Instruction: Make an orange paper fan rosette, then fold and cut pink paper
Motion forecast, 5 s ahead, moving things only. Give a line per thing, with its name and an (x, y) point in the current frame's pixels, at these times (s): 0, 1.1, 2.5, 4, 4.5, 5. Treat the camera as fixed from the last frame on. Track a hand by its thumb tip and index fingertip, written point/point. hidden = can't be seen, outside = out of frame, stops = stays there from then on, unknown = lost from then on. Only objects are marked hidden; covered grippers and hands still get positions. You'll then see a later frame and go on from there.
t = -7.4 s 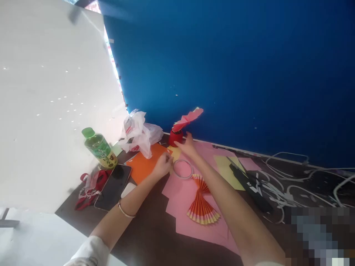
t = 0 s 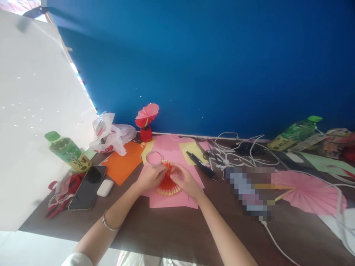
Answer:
orange pleated paper fan: (168, 179) (170, 180) (167, 176) (165, 177) (170, 170) (170, 173)
right hand: (170, 174)/(169, 166) (174, 174)/(168, 176) (171, 173)/(168, 172) stops

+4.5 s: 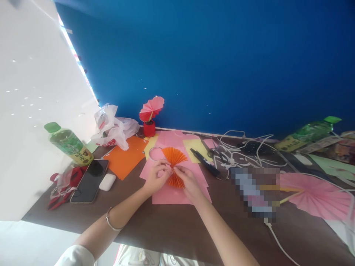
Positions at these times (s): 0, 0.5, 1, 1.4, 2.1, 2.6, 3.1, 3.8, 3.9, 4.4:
orange pleated paper fan: (174, 167) (174, 170) (172, 173) (173, 174) (173, 174) (173, 172) (171, 172) stops
left hand: (170, 170)/(172, 174) (171, 171)/(175, 169) (169, 173)/(174, 168) (173, 171)/(177, 172) (172, 171)/(175, 171) (172, 170)/(175, 171) (172, 168)/(173, 171) (170, 165)/(171, 166) stops

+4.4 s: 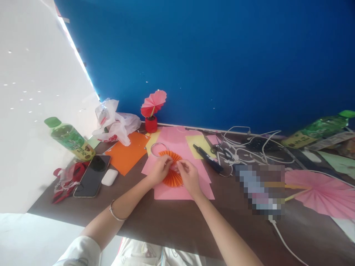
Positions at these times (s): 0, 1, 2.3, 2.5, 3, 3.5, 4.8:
left hand: (170, 161)/(172, 164) (170, 160)/(169, 163) (170, 165)/(174, 168) (170, 165)/(174, 168) (167, 161)/(169, 164) (167, 160)/(167, 163) (167, 156)/(165, 160)
right hand: (178, 162)/(177, 164) (176, 166)/(173, 165) (173, 168)/(170, 165) (173, 166)/(169, 165) (172, 166)/(173, 170) (176, 164)/(176, 166) (181, 169)/(173, 169)

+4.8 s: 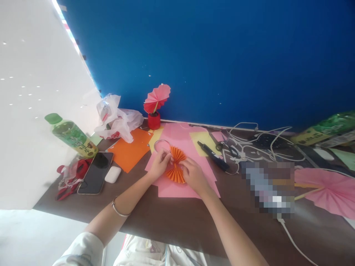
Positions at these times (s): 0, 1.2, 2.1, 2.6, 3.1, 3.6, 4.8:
orange pleated paper fan: (176, 166) (178, 156) (179, 156) (175, 156) (177, 158) (183, 165) (180, 167)
left hand: (171, 153)/(169, 157) (168, 149)/(163, 154) (178, 163)/(174, 157) (175, 160)/(171, 153) (174, 158)/(170, 157) (179, 164)/(179, 162) (173, 158)/(175, 162)
right hand: (186, 167)/(177, 167) (190, 164)/(178, 157) (182, 166)/(179, 161) (181, 166)/(182, 163) (187, 160)/(183, 161) (182, 166)/(178, 159) (181, 167)/(176, 169)

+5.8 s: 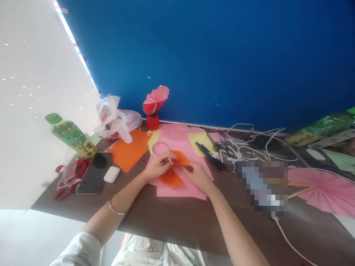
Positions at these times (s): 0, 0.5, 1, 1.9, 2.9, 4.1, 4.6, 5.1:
left hand: (172, 162)/(176, 159) (173, 166)/(179, 160) (169, 161)/(166, 164) (174, 161)/(175, 162) (175, 164)/(176, 168) (172, 159)/(171, 162) stops
right hand: (185, 167)/(182, 169) (192, 166)/(190, 167) (179, 168)/(180, 170) (182, 164)/(178, 165) (181, 165)/(178, 167) (176, 164)/(174, 165) stops

